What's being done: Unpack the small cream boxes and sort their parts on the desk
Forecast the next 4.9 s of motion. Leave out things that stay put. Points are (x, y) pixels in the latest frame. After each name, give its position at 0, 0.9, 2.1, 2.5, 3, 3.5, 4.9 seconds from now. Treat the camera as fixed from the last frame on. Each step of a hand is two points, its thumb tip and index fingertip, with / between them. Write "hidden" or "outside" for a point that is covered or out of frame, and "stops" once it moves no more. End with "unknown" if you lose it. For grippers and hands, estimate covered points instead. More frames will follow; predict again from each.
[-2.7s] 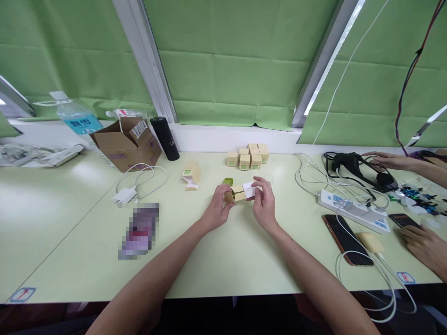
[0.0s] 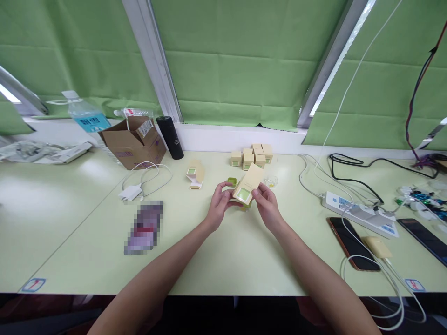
small cream cardboard box: (248, 184) (246, 184) (248, 184) (248, 185) (245, 185) (248, 186) (210, 175)
left hand: (230, 191)/(232, 187) (239, 199)/(232, 187) (241, 201)/(232, 187) (234, 199)/(234, 190) (232, 201)/(244, 198) (235, 197)/(230, 191) (205, 175)/(203, 170)

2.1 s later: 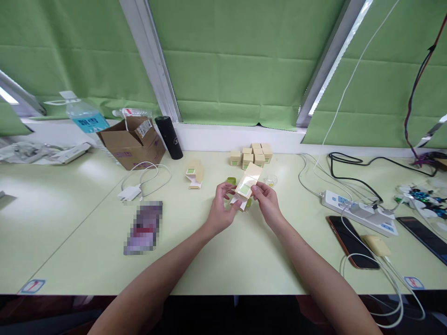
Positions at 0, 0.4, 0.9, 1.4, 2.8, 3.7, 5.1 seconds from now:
small cream cardboard box: (247, 183) (247, 184) (245, 184) (247, 185) (209, 175) (207, 170) (205, 171)
left hand: (240, 200)/(232, 187) (233, 199)/(234, 190) (232, 201)/(243, 198) (235, 197)/(229, 191) (204, 175)/(202, 170) (212, 178)/(209, 169) (219, 189)/(221, 181)
right hand: (251, 185)/(250, 184) (253, 184)/(250, 185) (249, 190)/(244, 187) (249, 189)/(250, 184) (256, 187)/(255, 185) (252, 195)/(247, 196) (258, 193)/(253, 192)

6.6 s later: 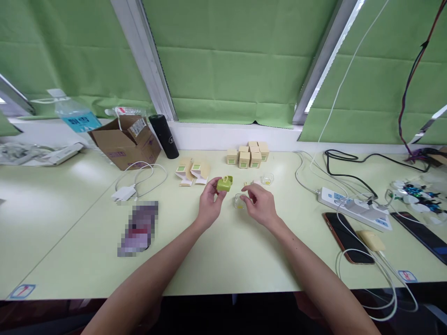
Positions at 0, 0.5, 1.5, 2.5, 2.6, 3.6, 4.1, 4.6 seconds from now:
green plastic container body: (223, 185) (218, 183) (219, 184) (234, 191) (234, 191) (227, 197) (230, 194) (229, 192)
clear plastic cover: (239, 199) (280, 171) (277, 178) stops
white rounded insert: hidden hidden hidden (238, 195) (239, 194) (231, 198) (235, 194) (248, 186)
left hand: (225, 189)/(221, 179) (222, 187)/(215, 178) (223, 187)/(217, 179) (232, 197)/(233, 191) (232, 198)/(229, 184) (226, 198)/(231, 191) (230, 199)/(233, 188) (228, 197)/(228, 186)
right hand: (240, 196)/(240, 194) (283, 176)/(280, 175) (282, 185)/(280, 179) (239, 199)/(237, 192) (238, 199)/(238, 191) (234, 202)/(228, 191) (237, 199)/(232, 190) (247, 191)/(247, 182)

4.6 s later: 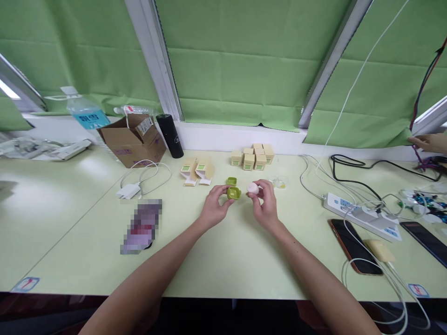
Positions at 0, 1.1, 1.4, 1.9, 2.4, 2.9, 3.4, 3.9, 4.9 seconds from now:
green plastic container body: (233, 194) (230, 190) (230, 190) (232, 190) (240, 197) stops
white rounded insert: (253, 189) (261, 191) stops
left hand: (232, 198)/(232, 187) (229, 196)/(228, 185) (229, 196)/(228, 185) (231, 197)/(229, 185) (239, 203)/(236, 187) (234, 196)/(236, 206) (238, 200)/(234, 206) (233, 193)/(237, 201) (236, 197)/(240, 201)
right hand: (251, 193)/(252, 184) (264, 196)/(261, 188) (264, 197)/(262, 187) (256, 195)/(255, 194) (242, 203)/(240, 187) (240, 206)/(237, 193) (239, 206)/(235, 193) (241, 203)/(238, 193) (238, 205)/(235, 198)

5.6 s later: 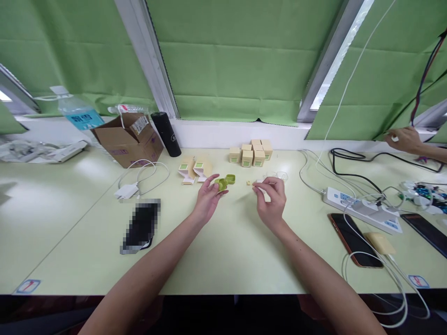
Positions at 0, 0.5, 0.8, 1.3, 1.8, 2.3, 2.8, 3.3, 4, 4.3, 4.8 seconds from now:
left hand: (221, 184)/(219, 176) (224, 187)/(218, 182) (224, 192)/(222, 188) (220, 189)/(217, 191) (221, 183)/(219, 186) (218, 185)/(219, 183) (219, 196)/(222, 194) (220, 199)/(225, 200) stops
right hand: (257, 187)/(251, 185) (253, 188)/(249, 192) (255, 190)/(250, 194) (254, 191)/(250, 194) (263, 186)/(258, 184) (267, 185)/(261, 184) (264, 185)/(258, 185) (264, 185)/(259, 184) (278, 168)/(273, 164) (261, 163)/(262, 158) (255, 160)/(262, 156)

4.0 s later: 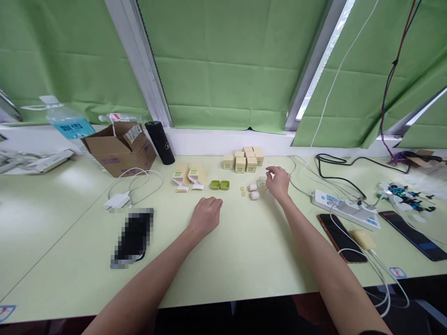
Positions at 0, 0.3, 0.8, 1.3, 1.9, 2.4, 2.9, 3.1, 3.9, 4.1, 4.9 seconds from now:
small cream cardboard box: (251, 164) (251, 164) (251, 165) (249, 168) (228, 210) (231, 209) (232, 207) (232, 209) (233, 203) stops
left hand: (218, 205)/(222, 207) (218, 204)/(221, 207) (219, 204)/(222, 207) (215, 202)/(219, 197) (228, 220)/(229, 202) (224, 213)/(231, 201) (220, 211)/(233, 203) (222, 212)/(231, 202) (225, 211)/(229, 203) (226, 212)/(231, 200) (221, 211)/(235, 198)
right hand: (270, 173)/(265, 170) (254, 169)/(254, 164) (248, 166)/(255, 162) (245, 173)/(250, 159) (244, 208)/(240, 195) (234, 211)/(236, 195) (235, 217)/(235, 194) (236, 214)/(239, 194) (255, 201)/(243, 201) (252, 204)/(239, 205) (235, 208)/(234, 208)

